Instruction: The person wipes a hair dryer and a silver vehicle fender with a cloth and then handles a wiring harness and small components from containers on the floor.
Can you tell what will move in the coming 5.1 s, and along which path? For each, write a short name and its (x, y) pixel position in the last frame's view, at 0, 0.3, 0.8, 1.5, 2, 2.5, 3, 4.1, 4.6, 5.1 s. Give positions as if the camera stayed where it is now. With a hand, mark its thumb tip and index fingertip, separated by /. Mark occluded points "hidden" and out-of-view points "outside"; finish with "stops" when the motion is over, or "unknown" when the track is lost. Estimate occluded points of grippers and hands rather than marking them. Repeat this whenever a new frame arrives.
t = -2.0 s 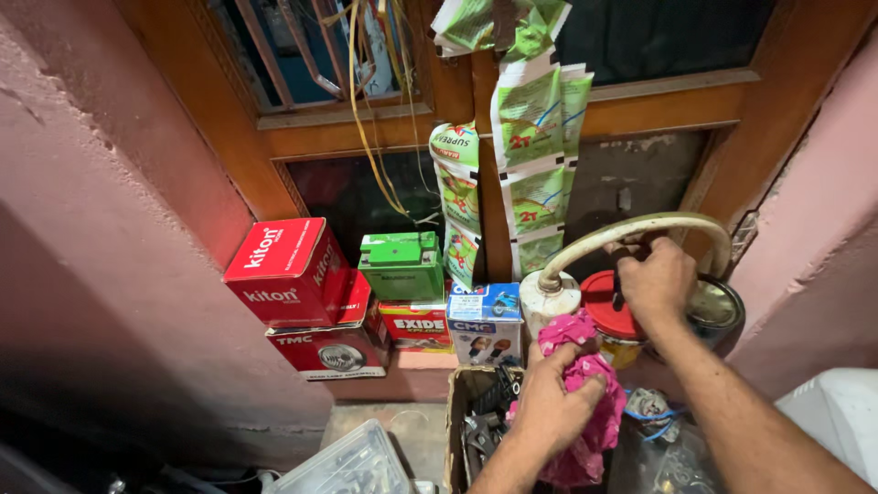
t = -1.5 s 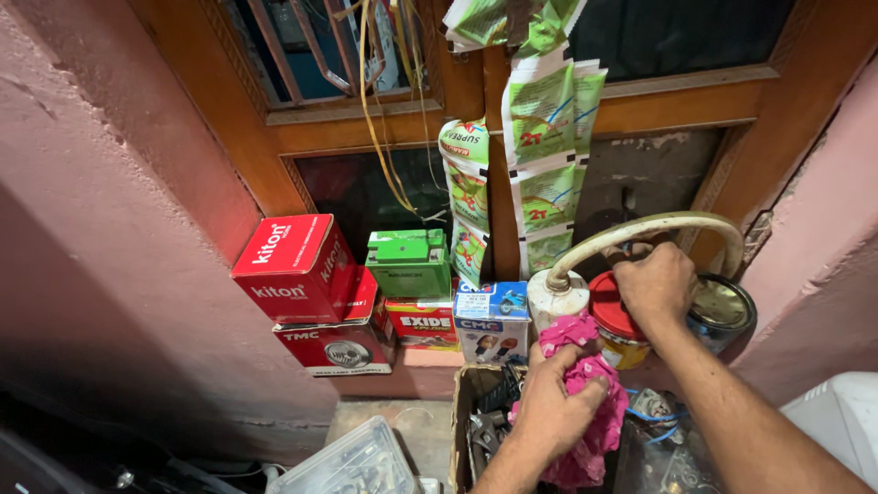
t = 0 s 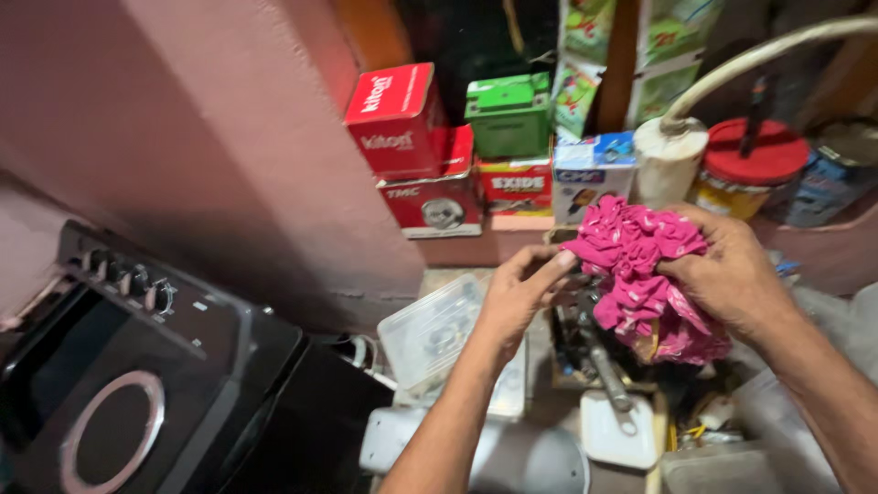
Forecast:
pink cloth: (645, 272) (583, 281) (482, 295) (598, 326) (552, 325) (687, 318) (813, 300) (804, 302) (856, 297) (697, 283)
small transformer with blue wires: (744, 278) (744, 278) (744, 278) (744, 278) (744, 278) (744, 278) (741, 267) (742, 287) (694, 270) (628, 249)
left hand: (563, 261)/(567, 256) (540, 261)/(557, 264) (489, 313)/(485, 274) (572, 342)/(582, 305) (556, 340)/(559, 306) (633, 299)/(646, 298) (757, 279)/(753, 250) (754, 302)/(764, 252) (751, 269)/(717, 213) (666, 251)/(633, 202)
right hand: (658, 263)/(641, 233) (603, 279)/(593, 243) (475, 359)/(503, 283) (590, 359)/(612, 286) (548, 378)/(573, 305) (683, 327)/(732, 271) (805, 309)/(862, 266) (798, 306)/(852, 270) (867, 300)/outside (685, 309)/(729, 254)

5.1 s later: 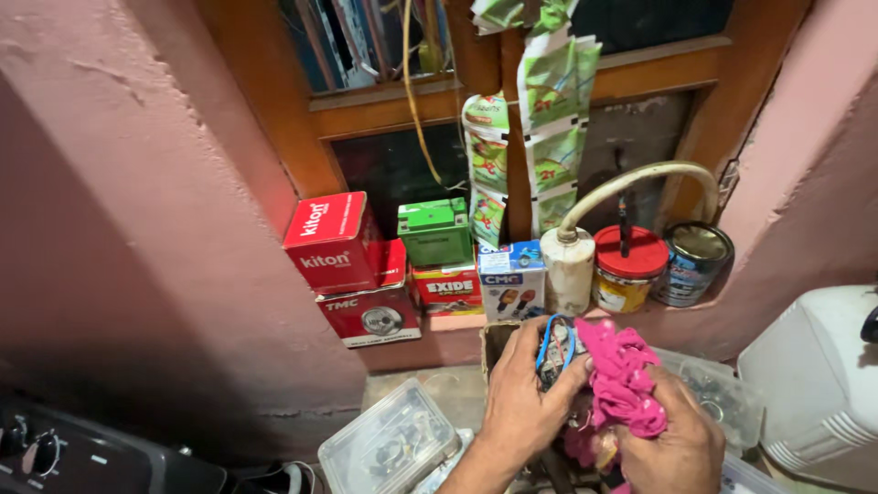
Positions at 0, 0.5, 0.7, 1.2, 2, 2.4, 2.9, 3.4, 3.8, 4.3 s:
pink cloth: (620, 381) (572, 383) (632, 395) (636, 429) (633, 402) (642, 404) (710, 370) (722, 352) (749, 309) (748, 266)
small transformer with blue wires: (560, 350) (549, 421) (558, 400) (583, 397) (550, 350) (594, 347) (670, 303) (689, 289) (715, 249) (716, 218)
left hand: (587, 362)/(553, 318) (581, 434)/(556, 363) (582, 437)/(535, 364) (587, 389)/(577, 359) (574, 359)/(531, 321) (622, 365)/(571, 322) (685, 331)/(643, 276) (701, 316)/(662, 258) (718, 275)/(684, 230) (720, 237)/(690, 205)
right hand: (616, 407)/(638, 353) (572, 421)/(587, 368) (624, 381)/(627, 370) (627, 396)/(608, 372) (605, 379)/(623, 355) (610, 402)/(625, 363) (695, 362)/(706, 339) (702, 337)/(715, 321) (722, 289)/(748, 279) (732, 257)/(755, 242)

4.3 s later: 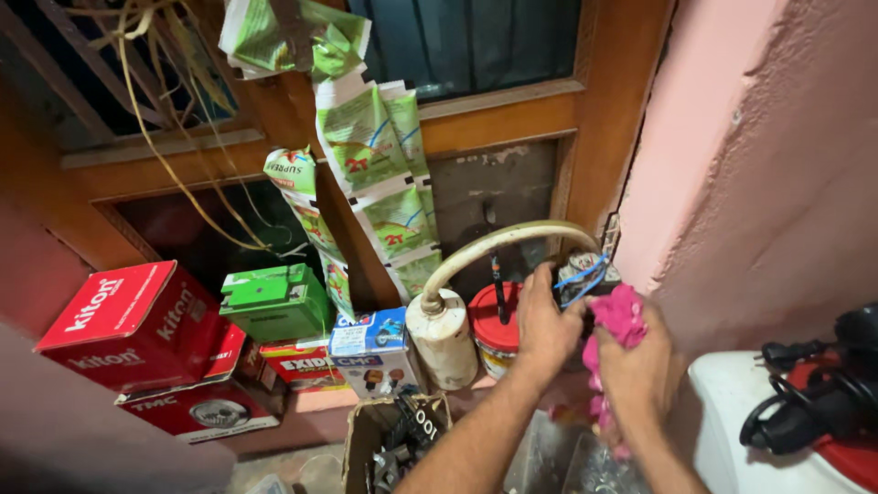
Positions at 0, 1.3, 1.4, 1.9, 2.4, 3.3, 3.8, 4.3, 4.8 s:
pink cloth: (615, 336) (547, 412) (529, 424) outside outside outside outside outside outside
left hand: (589, 299)/(558, 262) (524, 375)/(485, 324) (503, 386)/(474, 340) outside outside outside outside outside outside
right hand: (597, 327)/(622, 307) (532, 402)/(550, 362) (513, 413)/(532, 372) outside/(431, 477) outside outside outside outside outside

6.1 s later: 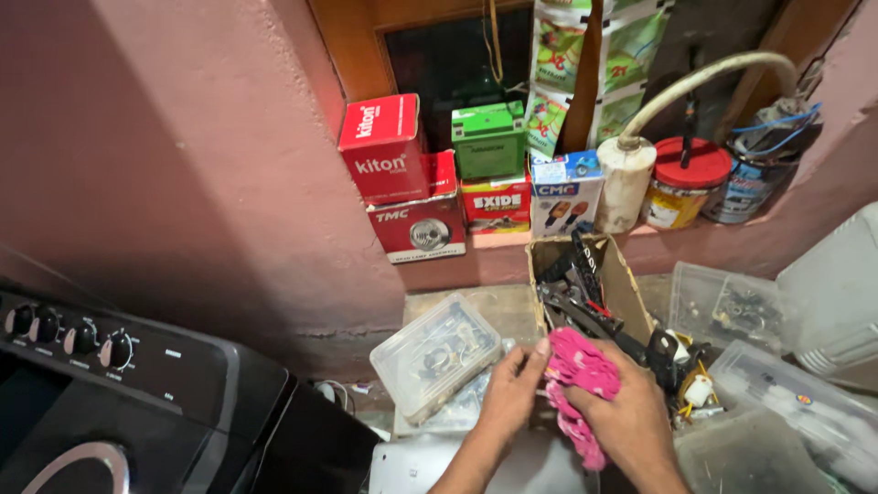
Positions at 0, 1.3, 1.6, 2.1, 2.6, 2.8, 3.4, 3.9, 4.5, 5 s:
pink cloth: (579, 380) (667, 311) (659, 325) (646, 326) (645, 327) (648, 324) (649, 320) (637, 300) (512, 305) (493, 307)
cardboard box of tools: (587, 295) (603, 283) (598, 295) (595, 296) (591, 298) (591, 297) (586, 299) (564, 293) (449, 312) (439, 317)
left hand: (543, 347)/(553, 363) (578, 299)/(556, 288) (552, 327)/(532, 315) (551, 324)/(537, 321) (543, 325)/(531, 322) (543, 326)/(530, 320) (540, 326)/(530, 323) (518, 325)/(506, 320) (413, 344)/(402, 337) (410, 341)/(396, 338)
right hand: (570, 392)/(583, 347) (643, 284)/(677, 283) (630, 305)/(662, 299) (623, 303)/(645, 305) (621, 303)/(644, 306) (625, 306)/(638, 298) (629, 305)/(634, 289) (616, 290)/(618, 266) (491, 296)/(488, 273) (475, 302)/(492, 291)

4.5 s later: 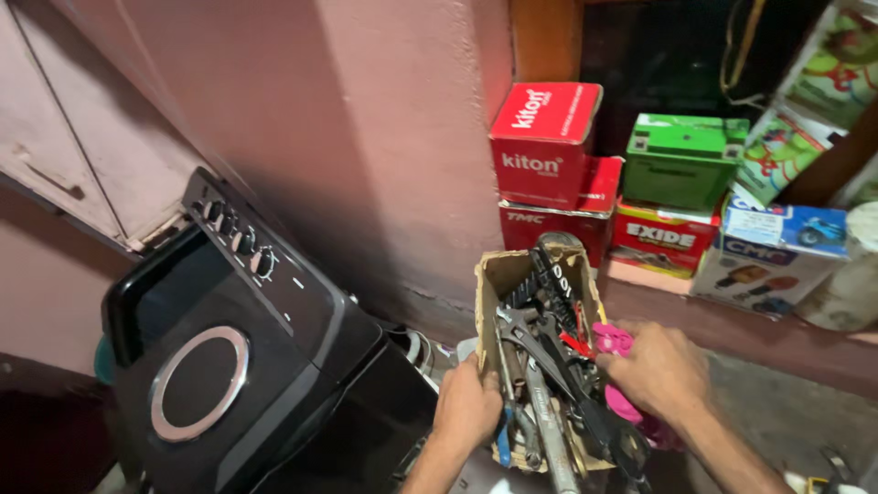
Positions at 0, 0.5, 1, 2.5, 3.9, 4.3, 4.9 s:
pink cloth: (620, 377) (595, 364) (673, 404) (631, 482) (612, 440) (601, 432) (595, 424)
cardboard box of tools: (543, 357) (529, 350) (520, 352) stops
small white lidded box: hidden hidden hidden outside outside (702, 493) (682, 489)
left hand: (491, 369)/(482, 354) (489, 360)/(476, 348) (580, 348)/(546, 281) outside outside/(666, 460) outside/(651, 453) outside/(631, 451)
right hand: (599, 357)/(605, 327) (576, 350)/(600, 344) (657, 349)/(680, 355) outside outside/(803, 471) (693, 484)/(752, 450) (676, 481)/(728, 450)

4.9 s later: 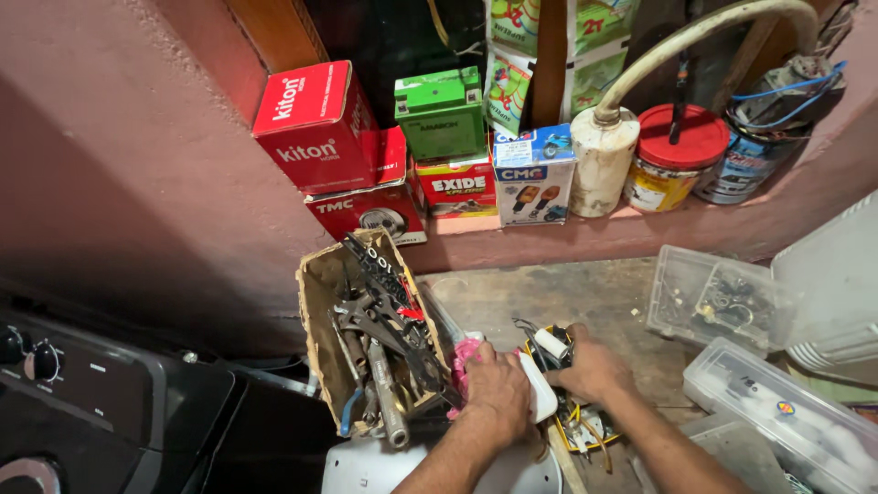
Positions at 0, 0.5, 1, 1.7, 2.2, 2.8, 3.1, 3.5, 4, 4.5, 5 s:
pink cloth: (468, 365) (524, 336) (636, 343) (670, 336) (652, 333) (562, 327) (534, 325) (514, 337) (511, 356) (521, 362) (575, 362)
clear plastic containers of small hardware: (719, 302) (719, 302) (709, 295) (719, 303) (692, 286) (592, 277) (548, 268) (521, 277) (503, 282) (513, 289) (507, 304)
left hand: (530, 438)/(504, 373) (592, 368)/(573, 329) (659, 321)/(651, 300) (679, 301)/(645, 305) (667, 301)/(624, 304) (575, 294)/(532, 298) (535, 292)/(494, 290) (532, 314)/(488, 279) (540, 337)/(511, 306) (560, 338)/(544, 300) (580, 357)/(586, 321)
right hand: (545, 379)/(576, 335) (611, 339)/(625, 290) (696, 308)/(750, 278) (724, 311)/(739, 328) (694, 294)/(706, 289) (596, 280)/(627, 274) (553, 272)/(573, 260) (526, 286)/(560, 261) (511, 287)/(517, 283) (548, 309)/(552, 295) (650, 379)/(687, 329)

